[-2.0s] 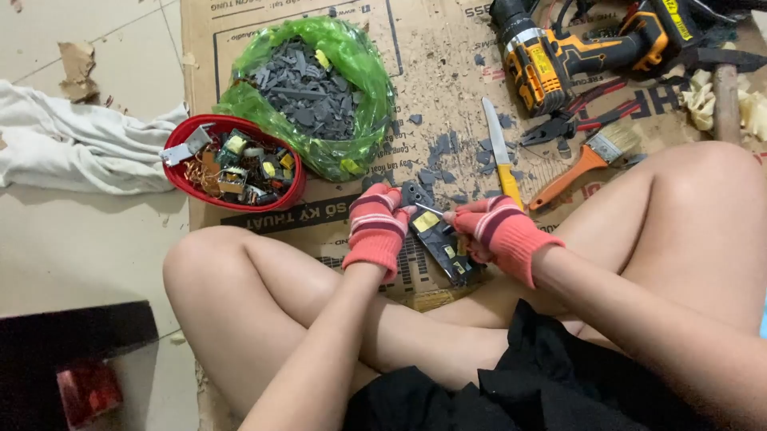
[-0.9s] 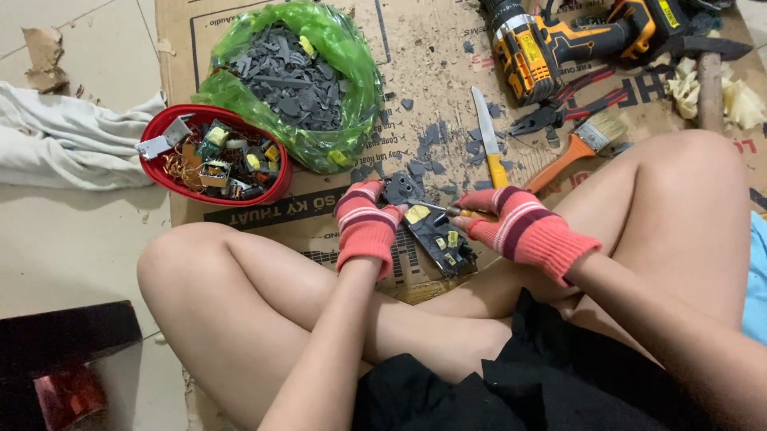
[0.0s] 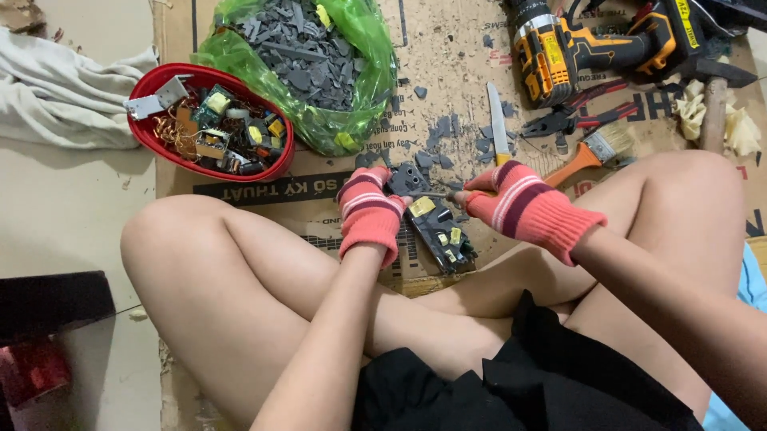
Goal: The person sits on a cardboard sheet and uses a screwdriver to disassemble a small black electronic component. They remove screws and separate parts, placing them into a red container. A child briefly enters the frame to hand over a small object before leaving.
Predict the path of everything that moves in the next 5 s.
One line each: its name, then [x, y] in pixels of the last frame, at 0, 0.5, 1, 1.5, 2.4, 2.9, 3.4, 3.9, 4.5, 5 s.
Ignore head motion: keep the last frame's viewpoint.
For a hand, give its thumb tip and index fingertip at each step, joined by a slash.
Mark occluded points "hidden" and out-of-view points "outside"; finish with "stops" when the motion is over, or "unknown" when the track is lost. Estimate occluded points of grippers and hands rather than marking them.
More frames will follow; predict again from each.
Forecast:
small screwdriver with amber handle: [453, 195] [446, 184] [438, 190] [429, 207] [429, 204] [445, 207] [430, 227] [429, 222] [427, 219] [437, 215]
black circuit board module with yellow parts: [433, 220] [433, 218] [434, 220] [419, 203] [415, 193] [418, 200] [421, 204] [421, 198] [427, 199] [432, 196]
left hand: [405, 206]/[389, 185] [403, 205]/[389, 187] [402, 208]/[390, 192] [398, 207]/[390, 193] [395, 198]/[391, 184] [400, 188]/[390, 178] [410, 188]/[387, 177] [406, 188]/[386, 181] [404, 179]/[386, 170] [391, 173]/[375, 162]
right hand: [468, 201]/[461, 195] [464, 186]/[458, 184] [450, 196]/[447, 193] [432, 218]/[442, 221] [433, 206]/[437, 209] [444, 211]/[447, 209] [424, 225]/[432, 225] [423, 220]/[430, 221] [420, 226]/[433, 219] [428, 222]/[437, 217]

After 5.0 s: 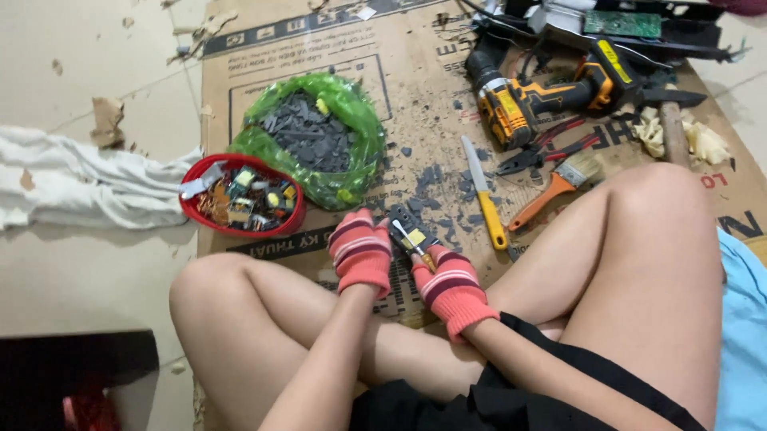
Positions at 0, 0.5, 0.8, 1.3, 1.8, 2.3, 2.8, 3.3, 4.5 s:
small screwdriver with amber handle: [421, 253] [412, 253] [410, 254] [415, 251] [407, 233] [396, 236] [385, 219] hidden [402, 238]
black circuit board module with yellow parts: [416, 237] [408, 237] [403, 240] [407, 238] [403, 235] [399, 229] [425, 271] [397, 216] [403, 230]
left hand: [376, 221]/[362, 214] [389, 222]/[379, 218] stops
right hand: [412, 259]/[423, 255] [410, 257]/[416, 256] [407, 258]/[412, 257] [413, 256]/[417, 253] [409, 246]/[417, 236] [397, 247]/[412, 259] [391, 228]/[403, 236] [399, 224]/[407, 235] [404, 248]/[404, 264]

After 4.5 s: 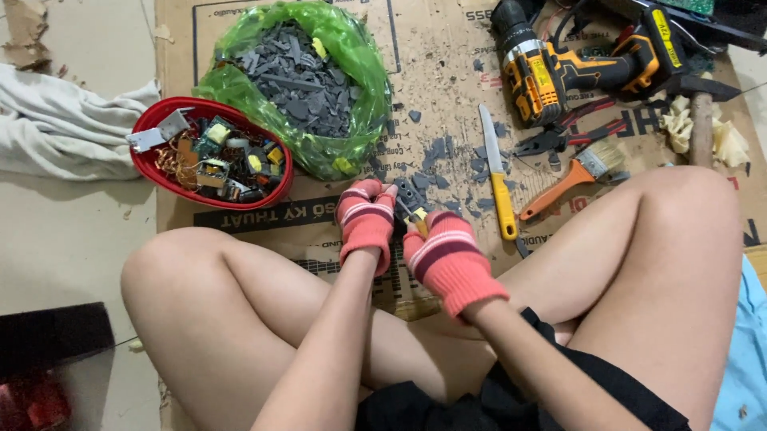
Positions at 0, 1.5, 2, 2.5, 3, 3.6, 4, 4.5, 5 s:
small screwdriver with amber handle: [413, 218] [418, 215] [421, 205] [406, 213] [417, 224] [414, 224] [426, 215] [418, 207] [421, 199]
black circuit board module with yellow parts: [413, 208] [421, 203] [442, 245] [411, 202] [418, 208] [425, 215] [421, 209] [414, 195] [425, 214]
left hand: [393, 192]/[384, 191] [398, 191]/[391, 191] [405, 185]/[396, 195] [400, 190]/[390, 190] [399, 187]/[388, 188] [400, 187]/[390, 188] [400, 187]/[388, 187] [397, 178]/[387, 177] [384, 176]/[383, 173]
right hand: [416, 231]/[412, 246] [421, 212]/[421, 229] [429, 213]/[434, 212] [407, 231]/[415, 229] [416, 226]/[425, 229] [420, 228]/[410, 240] [428, 228]/[427, 227] [421, 215]/[426, 212] [435, 207]/[437, 212]

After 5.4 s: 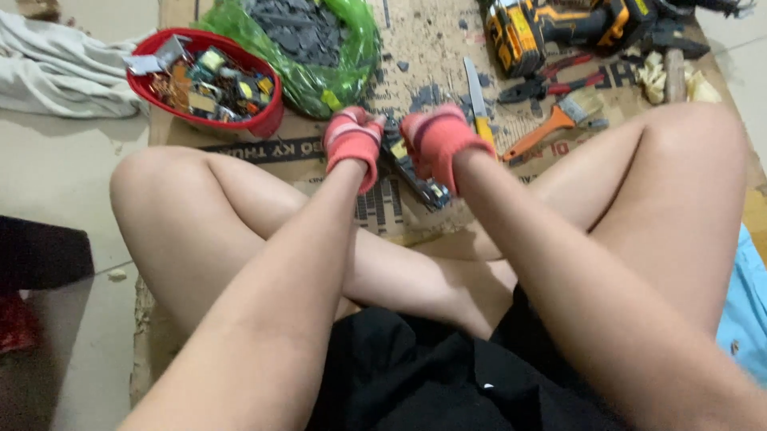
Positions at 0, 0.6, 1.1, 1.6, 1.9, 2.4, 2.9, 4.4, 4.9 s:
small screwdriver with amber handle: [395, 142] [390, 142] [386, 143] [393, 146] [390, 136] [386, 126] [392, 143] hidden hidden
black circuit board module with yellow parts: [413, 168] [419, 167] [385, 138] [414, 151] [389, 132] [418, 176] [396, 143] [417, 142] [418, 143]
left hand: [383, 129]/[375, 127] [381, 131]/[375, 125] [379, 131]/[373, 129] [389, 126]/[375, 118] [388, 127]/[373, 123] [391, 122]/[379, 120] [393, 125]/[379, 125] [400, 122]/[386, 127] [398, 121]/[383, 127]
right hand: [414, 130]/[409, 135] [388, 126]/[416, 125] [386, 171]/[406, 174] [376, 191]/[388, 193] [386, 164]/[393, 164] [394, 124]/[395, 119] [393, 163]/[391, 153] [394, 170]/[397, 156] [397, 168]/[401, 157]

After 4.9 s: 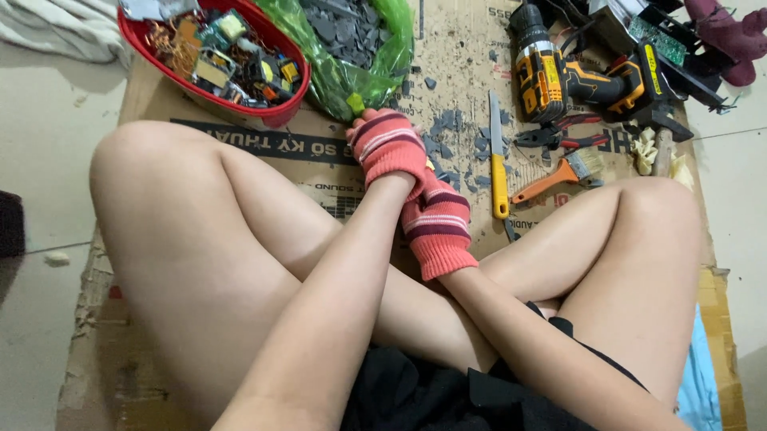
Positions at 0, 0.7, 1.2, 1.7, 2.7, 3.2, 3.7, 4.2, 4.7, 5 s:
small screwdriver with amber handle: hidden hidden hidden [418, 166] [411, 151] [422, 166] [418, 177] [433, 178] [454, 172] [473, 177]
black circuit board module with yellow parts: [430, 168] [433, 184] [475, 197] [455, 181] stops
left hand: [410, 138]/[390, 140] [393, 125]/[370, 121] [414, 112]/[386, 102] [382, 114]/[348, 109] [370, 134]/[346, 144] [379, 155]/[355, 155] [401, 164]/[380, 154] [428, 175]/[419, 164] [430, 187]/[434, 187] [451, 183]/[450, 178]
right hand: [408, 190]/[412, 179] [400, 202]/[398, 186] [378, 204]/[381, 182] [427, 165]/[424, 153] [411, 157]/[407, 156] [423, 166]/[421, 166] [415, 182]/[418, 168] [427, 187]/[429, 177] [445, 171]/[442, 176] [470, 173]/[455, 169]

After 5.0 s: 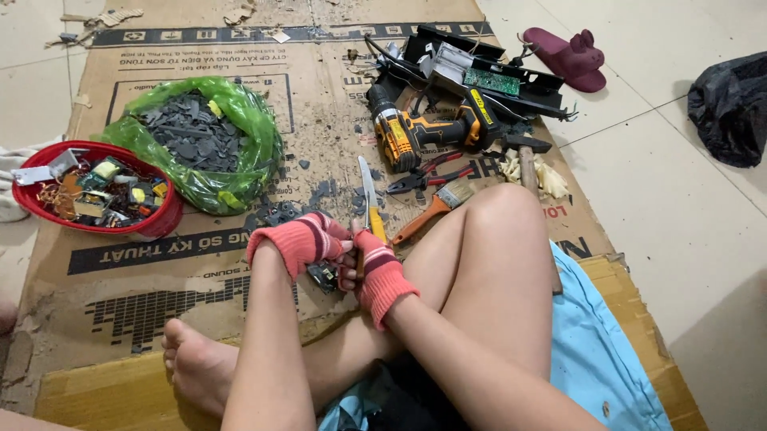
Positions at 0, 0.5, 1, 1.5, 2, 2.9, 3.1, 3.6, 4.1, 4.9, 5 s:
small screwdriver with amber handle: [357, 239] [357, 231] [360, 228] [364, 228] [359, 246] [365, 247] [360, 250] [330, 245] [338, 249] [333, 257] [338, 261]
black circuit board module with yellow parts: [316, 266] [316, 266] [316, 266] [316, 266] [316, 266] [316, 266] [316, 266] [279, 247] [280, 253] [280, 244] [279, 245]
left hand: [344, 250]/[349, 244] [343, 262]/[350, 263] [334, 260]/[348, 262] [356, 251]/[359, 244] [353, 235]/[349, 231] [214, 149]/[242, 156] [255, 211]/[245, 206] [318, 254]/[261, 246] [317, 256]/[275, 236] [329, 259]/[269, 225] [326, 263]/[267, 227]
right hand: [352, 237]/[338, 237] [349, 233]/[344, 246] [344, 241]/[347, 249] [371, 209]/[355, 242] [371, 213]/[359, 245] [376, 217]/[351, 244] [363, 227]/[347, 246] [331, 249]/[330, 240] [342, 256]/[342, 243] [341, 259]/[338, 257] [348, 265]/[342, 268]

